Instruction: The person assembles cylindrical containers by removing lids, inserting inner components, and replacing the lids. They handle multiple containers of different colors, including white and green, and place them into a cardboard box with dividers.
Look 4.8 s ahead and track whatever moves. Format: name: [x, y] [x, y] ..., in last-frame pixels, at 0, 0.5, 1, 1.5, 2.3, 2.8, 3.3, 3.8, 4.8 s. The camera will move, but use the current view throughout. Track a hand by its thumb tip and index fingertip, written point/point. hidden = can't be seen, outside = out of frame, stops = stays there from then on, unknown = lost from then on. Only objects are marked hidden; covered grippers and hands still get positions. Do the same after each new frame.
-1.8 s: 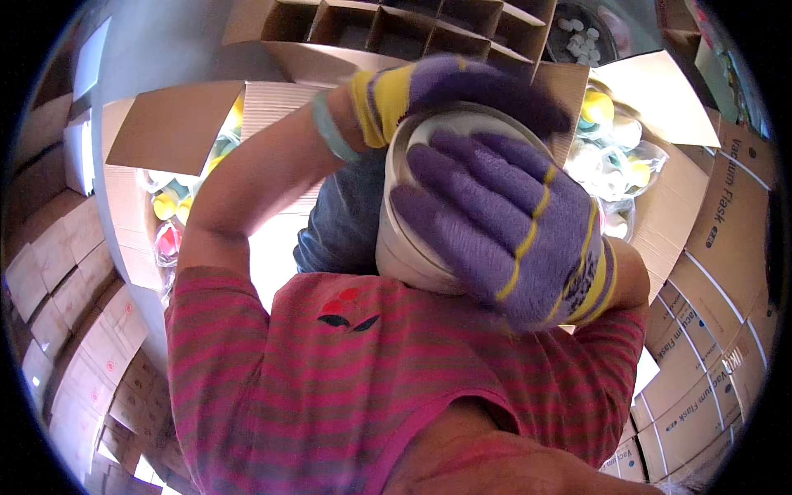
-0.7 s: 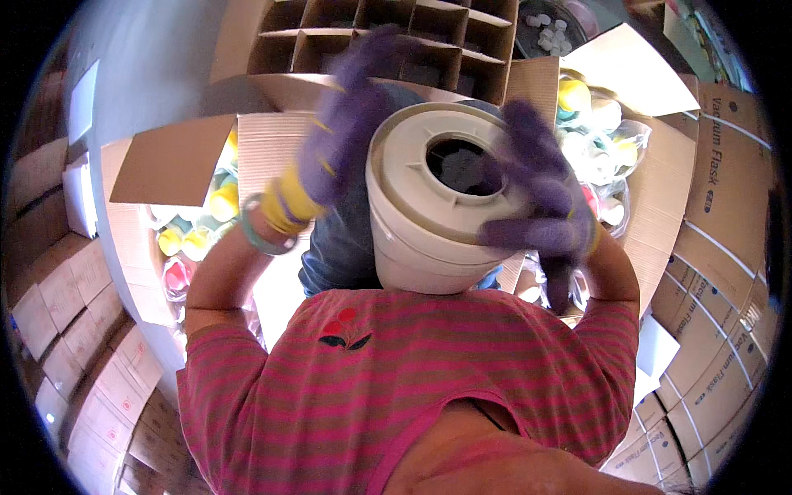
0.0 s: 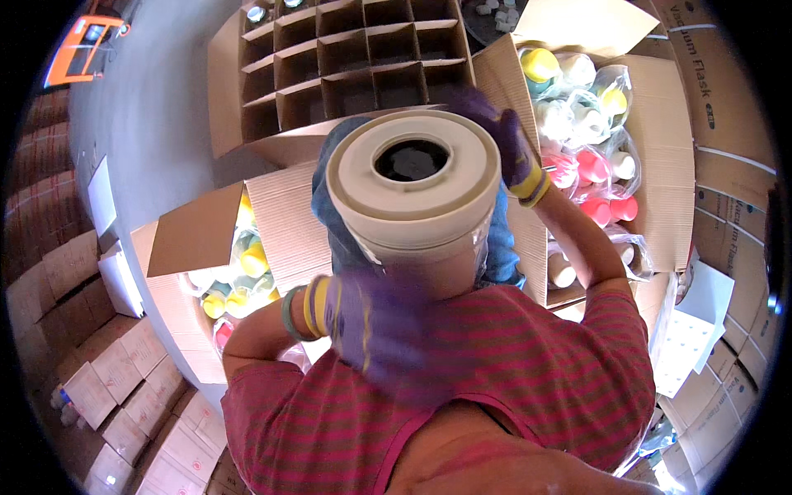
cream base cap with black center: [413, 166] [417, 176] [346, 22] [327, 24] [333, 87] [324, 72] [324, 72] [324, 72] [330, 74]
silver glass flask liner: hidden hidden hidden hidden hidden [419, 24] [432, 149] [437, 198] [437, 198]
left hand: [387, 239]/[374, 183] [356, 209]/[330, 155] [349, 58]/[327, 18] [336, 46]/[313, 22] [310, 83]/[286, 85] [398, 50]/[401, 29] [356, 232]/[373, 163] [419, 229]/[402, 102] [346, 78]/[336, 57]
right hand: [487, 133]/[460, 98] [476, 151]/[437, 88] outside [350, 43]/[350, 9] outside [448, 24]/outside [479, 194]/[437, 74] [471, 209]/[422, 127] [467, 240]/[473, 196]

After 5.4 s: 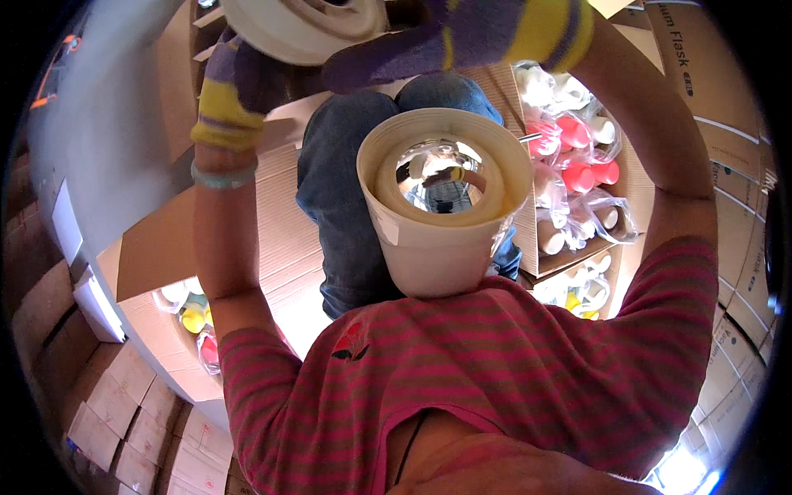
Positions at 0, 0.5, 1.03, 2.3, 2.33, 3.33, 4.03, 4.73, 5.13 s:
cream plastic flask body: [441, 229] [441, 229] [441, 229] [441, 229] [441, 229] [441, 229] [441, 229] [408, 230] [400, 235]
cream base cap with black center: [307, 22] [407, 33] [467, 47] [456, 143] [456, 143] [446, 141] [435, 154] [468, 156] [452, 157]

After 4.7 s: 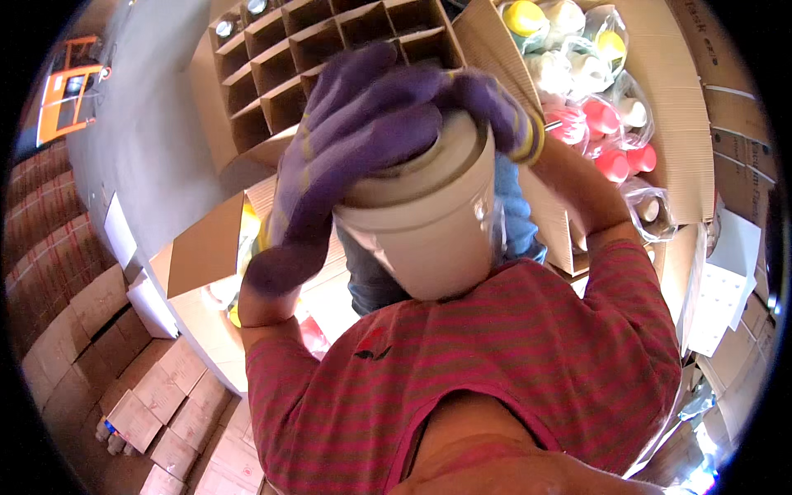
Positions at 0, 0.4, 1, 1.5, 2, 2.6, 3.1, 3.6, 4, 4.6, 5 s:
cream plastic flask body: [423, 229] [413, 234] [405, 258] [407, 244] [414, 230] [437, 239] [457, 266] [496, 269] [498, 269] [503, 276] [489, 277]
cream base cap with black center: [415, 155] [392, 159] [370, 180] [373, 167] [384, 164] [421, 162] [454, 213] [513, 248] [521, 249] [524, 263] [509, 247]
thin metal tool: [553, 125] [553, 125] [553, 125] hidden hidden [533, 132] hidden hidden hidden [542, 242] [521, 219]
left hand: [357, 122]/[371, 47] [352, 144]/[385, 53] [326, 124]/[370, 58] [306, 135]/[373, 55] [306, 116]/[350, 31] [332, 188]/[372, 165] [427, 262]/[426, 233] [488, 324]/[488, 286] [493, 333]/[507, 295] [494, 338]/[506, 312] [493, 316]/[503, 290]
right hand: [463, 103]/[402, 113] [447, 147]/[387, 147] [439, 273]/[368, 195] [413, 214]/[354, 162] [437, 167]/[375, 140] [525, 113]/[517, 96] [555, 101]/[551, 86] [589, 250]/[552, 235] [555, 211]/[524, 176] [566, 268]/[552, 238] [539, 234]/[539, 206]

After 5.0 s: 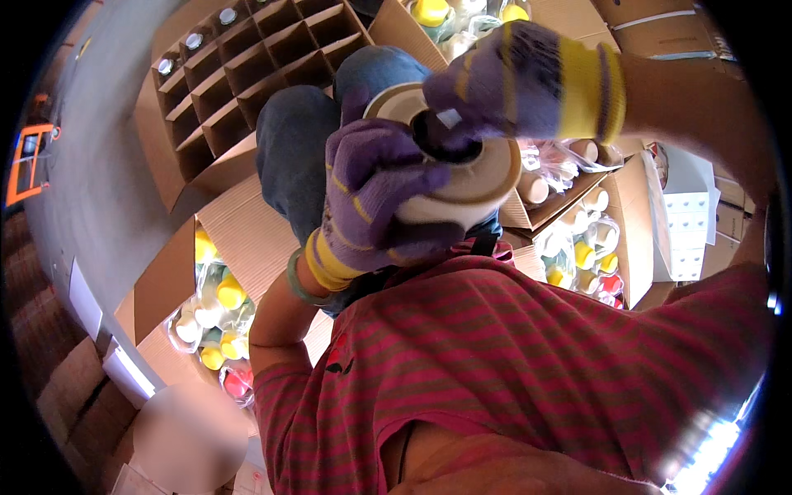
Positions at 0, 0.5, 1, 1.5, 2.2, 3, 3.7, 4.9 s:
cream plastic flask body: [439, 204] [451, 204] [445, 206] [449, 208] [444, 201] [456, 205] [460, 202] [376, 156]
cream base cap with black center: [443, 144] [469, 161] [460, 158] [475, 152] [465, 135] [489, 157] [500, 151] [355, 86]
thin metal tool: [447, 120] [492, 156] [479, 122] [467, 94] [454, 110] [537, 165] hidden [472, 111]
left hand: [454, 231]/[448, 176] [467, 257]/[466, 204] [445, 259]/[443, 201] [473, 242]/[467, 186] [463, 224]/[454, 166] [475, 258]/[471, 202] [487, 227]/[478, 180] [336, 173]/[306, 115]
right hand: [468, 132]/[460, 110] [511, 154]/[497, 120] [460, 137]/[467, 109] [473, 127]/[491, 114] [448, 132]/[457, 112] [510, 155]/[484, 129] [452, 125]/[465, 120] outside

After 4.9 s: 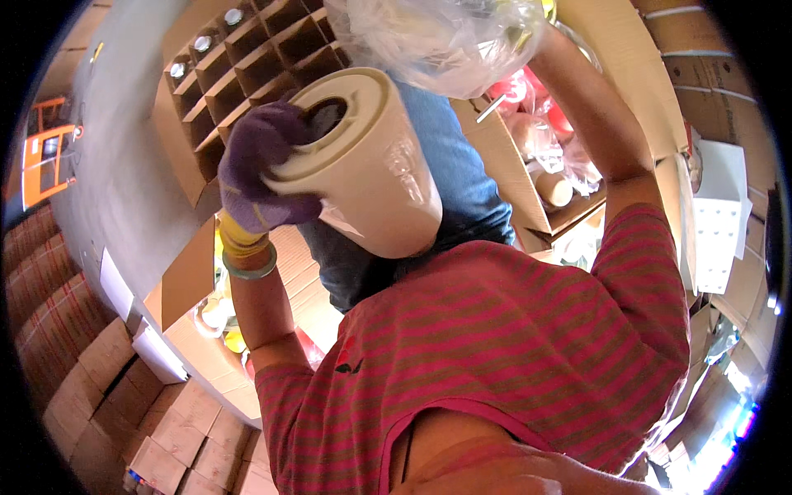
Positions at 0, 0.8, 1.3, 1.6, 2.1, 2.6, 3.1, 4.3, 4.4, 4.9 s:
cream plastic flask body: [371, 173] [360, 181] [360, 181] [366, 171] [287, 115] [295, 109] [323, 106] [183, 233] [186, 249] [233, 269]
cream base cap with black center: [324, 121] [290, 127] [290, 127] hidden hidden hidden hidden hidden hidden hidden
clear plastic bag: [433, 43] [308, 21] [289, 107] [347, 160] [256, 146] [282, 133] [304, 125] [193, 259] [193, 270] [228, 264]
green flask with yellow cap and base: hidden hidden hidden hidden [236, 230] [236, 230] [236, 230] [176, 326] [171, 354] [195, 366]
clear plastic bag: hidden hidden hidden hidden hidden hidden hidden [191, 299] [188, 326] [217, 339]
left hand: [322, 202]/[286, 148] outside [267, 211]/[245, 201] [372, 268]/[368, 248] [354, 219]/[279, 195] [214, 265]/[187, 278] [194, 164]/[177, 173] [188, 352]/[182, 354] [189, 371]/[184, 374] [218, 386]/[211, 388]
right hand: outside outside [432, 144]/[412, 122] [455, 199]/[437, 193] [387, 148]/[360, 120] [343, 85]/[322, 59] [377, 89]/[359, 74] [224, 233]/[220, 238] [219, 251]/[213, 241] [229, 247]/[232, 241]

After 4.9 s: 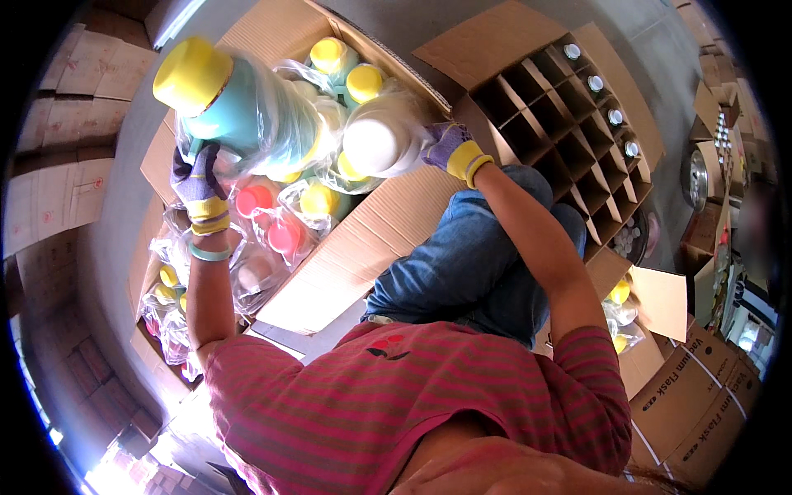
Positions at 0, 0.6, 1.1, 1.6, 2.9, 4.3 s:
cream plastic flask body: [381, 139] [394, 129] [405, 121] stops
clear plastic bag: [390, 134] [400, 127] [408, 121] stops
green flask with yellow cap and base: [241, 109] [413, 131] [583, 316] [574, 309] [607, 332] [594, 328]
clear plastic bag: [282, 130] [432, 194] [554, 274] [615, 258] hidden hidden
left hand: [208, 146]/[198, 133] [362, 192]/[339, 151] [506, 249]/[512, 235] [630, 238]/[632, 223] [586, 334]/[614, 301] [563, 367]/[594, 285]
right hand: [417, 139]/[416, 135] [520, 169]/[544, 121] [592, 383]/[630, 360] [507, 369]/[504, 358] [619, 330]/[618, 311] [585, 306]/[571, 273]

